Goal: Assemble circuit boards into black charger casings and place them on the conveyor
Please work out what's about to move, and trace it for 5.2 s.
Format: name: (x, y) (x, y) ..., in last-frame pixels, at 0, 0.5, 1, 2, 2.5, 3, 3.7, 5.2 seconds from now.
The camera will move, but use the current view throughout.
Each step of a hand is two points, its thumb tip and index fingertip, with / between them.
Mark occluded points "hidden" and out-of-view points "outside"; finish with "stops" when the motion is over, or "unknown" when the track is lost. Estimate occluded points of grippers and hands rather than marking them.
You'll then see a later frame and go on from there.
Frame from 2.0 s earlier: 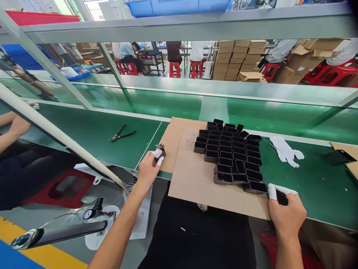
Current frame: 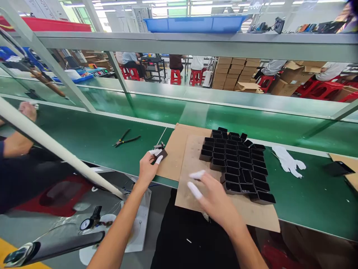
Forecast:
black charger casing with board fitted: (161, 154) (159, 154) (160, 154) (175, 155) (167, 161) (178, 167) (188, 139) (193, 112)
left hand: (162, 156)/(160, 151) (160, 157)/(160, 153) (160, 158)/(160, 154) (174, 159)/(175, 155) (162, 168)/(165, 158) (169, 177)/(172, 165) (185, 140)/(185, 138) unknown
right hand: (195, 183)/(192, 176) (145, 225)/(150, 214) (161, 200)/(163, 188) (159, 248)/(159, 236) unknown

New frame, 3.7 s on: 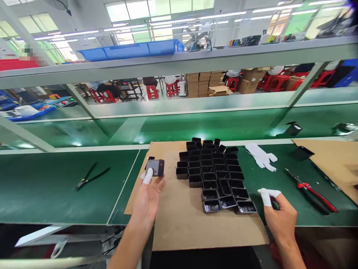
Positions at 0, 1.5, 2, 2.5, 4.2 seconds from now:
black charger casing with board fitted: (155, 167) (156, 135) stops

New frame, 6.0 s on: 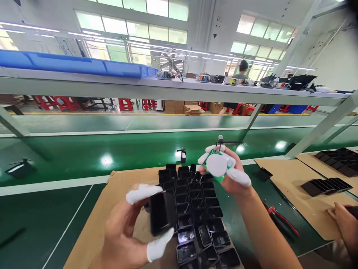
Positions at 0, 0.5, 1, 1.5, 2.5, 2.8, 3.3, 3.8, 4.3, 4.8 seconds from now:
black charger casing: (161, 213) (181, 188) (174, 180) (175, 193) (174, 194) (174, 195) (174, 194) (172, 191) (170, 188) (179, 176)
green circuit board with plug cover: (217, 164) (217, 192) (214, 184) (204, 200) (185, 197) (184, 197) (183, 195) (179, 188) (167, 170) (177, 158)
left hand: (164, 224)/(154, 195) (185, 203)/(179, 172) (184, 181)/(168, 181) (180, 187)/(165, 195) (179, 193)/(167, 196) (179, 194)/(167, 196) (180, 193)/(168, 195) (183, 190)/(170, 193) (166, 169)/(166, 171) (181, 194)/(169, 159)
right hand: (227, 174)/(210, 153) (222, 229)/(211, 166) (217, 194)/(211, 156) (198, 218)/(197, 171) (179, 211)/(182, 175) (179, 209)/(181, 176) (181, 205)/(181, 173) (175, 206)/(177, 169) (177, 204)/(177, 167) (183, 193)/(187, 161)

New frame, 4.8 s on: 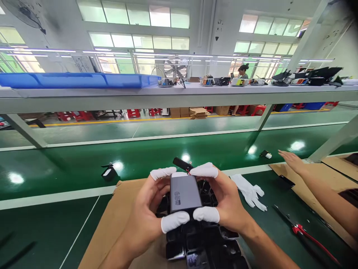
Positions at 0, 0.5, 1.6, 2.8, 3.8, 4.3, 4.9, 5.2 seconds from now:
black charger casing: (185, 194) (187, 188) (191, 196) outside outside outside outside outside
left hand: (187, 219)/(173, 173) (188, 197)/(179, 177) (195, 205)/(181, 184) outside outside outside outside outside
right hand: (191, 218)/(193, 176) (195, 189)/(195, 172) (196, 185)/(195, 180) unknown

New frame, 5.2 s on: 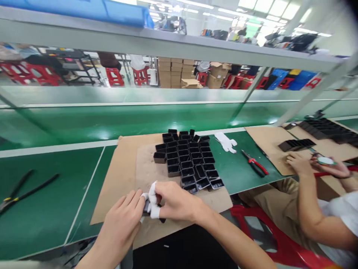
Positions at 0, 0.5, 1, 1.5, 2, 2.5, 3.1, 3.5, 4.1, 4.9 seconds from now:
black charger casing: (146, 207) (158, 214) (172, 222) (177, 221) (163, 205) (132, 201) (116, 196) (123, 195) (112, 206) (144, 240)
green circuit board with plug cover: hidden hidden (176, 219) (167, 211) (158, 203) (151, 197) (147, 183) (145, 187) (130, 194) (151, 235)
right hand: (156, 211)/(161, 201) (193, 181)/(191, 176) (240, 187)/(240, 182) (192, 215)/(196, 223) (171, 203)/(180, 207) (158, 192)/(161, 195) (143, 200)/(155, 193) (141, 195)/(152, 179) (123, 202)/(139, 184) (162, 266)/(156, 211)

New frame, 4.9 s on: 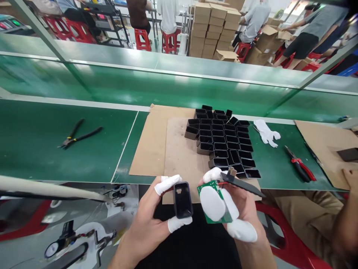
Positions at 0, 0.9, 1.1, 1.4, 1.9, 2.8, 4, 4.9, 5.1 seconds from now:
black charger casing: (182, 200) (198, 212) (196, 214) (195, 214) (193, 213) (193, 213) (201, 200) (197, 198) (198, 198)
green circuit board with plug cover: (216, 203) (224, 220) (219, 222) (215, 223) (208, 220) (188, 198) (200, 179) hidden hidden
left hand: (184, 215)/(175, 180) (199, 221)/(197, 189) (197, 223)/(195, 191) (197, 224)/(194, 192) (194, 223)/(192, 191) (183, 221)/(181, 187) (200, 224)/(180, 182) (202, 216)/(183, 192) (202, 214)/(185, 192)
right hand: (232, 236)/(210, 180) (232, 266)/(227, 206) (226, 265)/(224, 208) (218, 260)/(218, 208) (204, 250)/(213, 211) (202, 250)/(204, 183) (216, 229)/(209, 181) (209, 191)/(203, 180) (205, 185)/(200, 182)

